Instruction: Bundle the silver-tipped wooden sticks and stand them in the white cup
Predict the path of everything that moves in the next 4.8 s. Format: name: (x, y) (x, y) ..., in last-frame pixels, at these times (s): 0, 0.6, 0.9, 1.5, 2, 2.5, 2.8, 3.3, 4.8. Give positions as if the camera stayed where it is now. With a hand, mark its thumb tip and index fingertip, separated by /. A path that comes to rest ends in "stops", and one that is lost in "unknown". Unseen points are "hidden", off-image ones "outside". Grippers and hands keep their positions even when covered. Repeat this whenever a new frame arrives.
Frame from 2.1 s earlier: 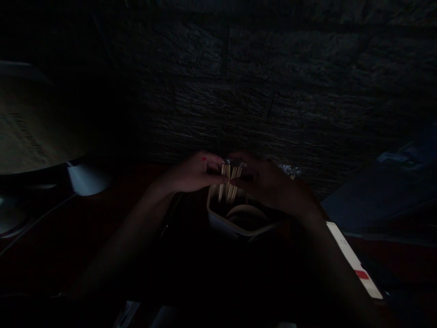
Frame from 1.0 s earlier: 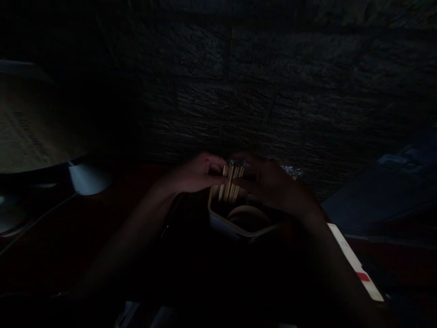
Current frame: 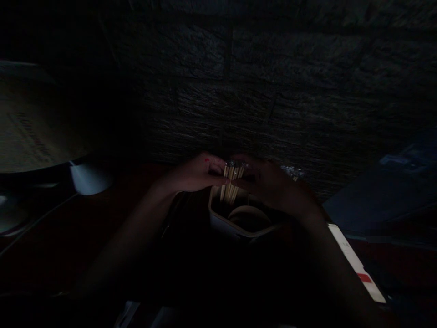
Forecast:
right hand: (236, 179)/(228, 162) (234, 178)/(229, 155) (235, 181)/(233, 150) (238, 179)/(234, 151) (237, 179)/(232, 153) stops

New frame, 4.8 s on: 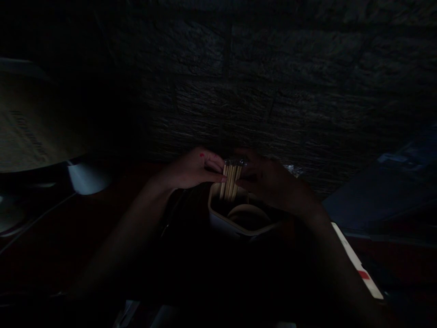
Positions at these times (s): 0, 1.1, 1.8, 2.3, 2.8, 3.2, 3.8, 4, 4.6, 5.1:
left hand: (227, 182)/(227, 176) (226, 176)/(230, 167) (226, 172)/(227, 165) (228, 175)/(229, 167) (227, 175)/(229, 169) (227, 175)/(231, 169) (229, 176)/(231, 169) (228, 177)/(230, 169) (226, 178)/(228, 173) (227, 181)/(230, 170)
right hand: (240, 180)/(232, 154) (231, 173)/(232, 146) (237, 174)/(235, 145) (234, 175)/(230, 151) (231, 175)/(227, 155) (232, 175)/(228, 152) stops

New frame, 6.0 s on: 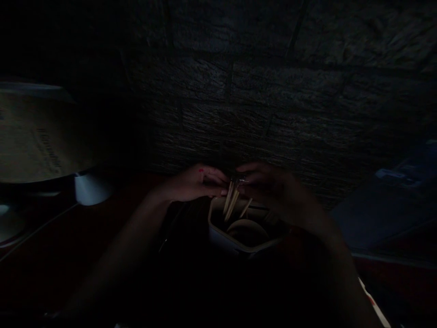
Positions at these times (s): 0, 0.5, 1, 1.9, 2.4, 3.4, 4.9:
left hand: (228, 194)/(231, 186) (227, 194)/(227, 191) (227, 191)/(228, 189) (228, 194)/(229, 193) (228, 194)/(227, 194) (229, 196)/(229, 196) (230, 199)/(232, 195)
right hand: (242, 190)/(236, 173) (233, 184)/(233, 167) (233, 190)/(229, 182) (234, 192)/(231, 173) (234, 191)/(231, 173) (234, 193)/(234, 170) (236, 194)/(235, 170)

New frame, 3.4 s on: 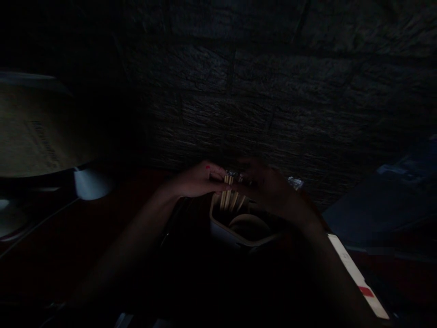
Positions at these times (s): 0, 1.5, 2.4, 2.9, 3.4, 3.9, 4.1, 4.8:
left hand: (231, 189)/(232, 190) (233, 192)/(234, 188) (238, 190)/(239, 180) (233, 188)/(232, 186) (233, 187)/(232, 185) (234, 189)/(233, 184) (230, 189)/(233, 182) (231, 183)/(230, 186)
right hand: (236, 186)/(236, 162) (238, 187)/(238, 163) (247, 181)/(243, 177) (253, 174)/(249, 170) (241, 184)/(237, 176) (239, 187)/(234, 183) (241, 186)/(237, 188) (238, 186)/(234, 186)

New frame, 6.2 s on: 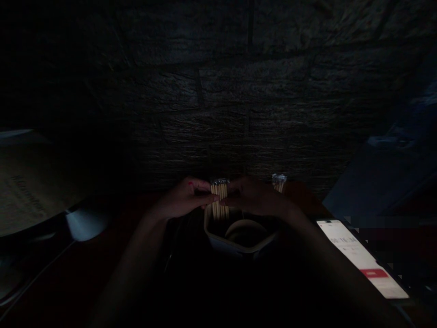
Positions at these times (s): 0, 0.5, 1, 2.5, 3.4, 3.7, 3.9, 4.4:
left hand: (220, 199)/(218, 203) (219, 199)/(219, 202) (219, 201)/(220, 202) (220, 197)/(222, 194) (222, 197)/(225, 192) (222, 202)/(226, 193) (221, 204)/(225, 195) (217, 204)/(218, 198)
right hand: (223, 203)/(230, 208) (219, 204)/(225, 208) (220, 203)/(230, 208) (220, 197)/(221, 195) (224, 198)/(221, 192) (225, 200)/(221, 189) (222, 201)/(218, 187) (220, 204)/(219, 171)

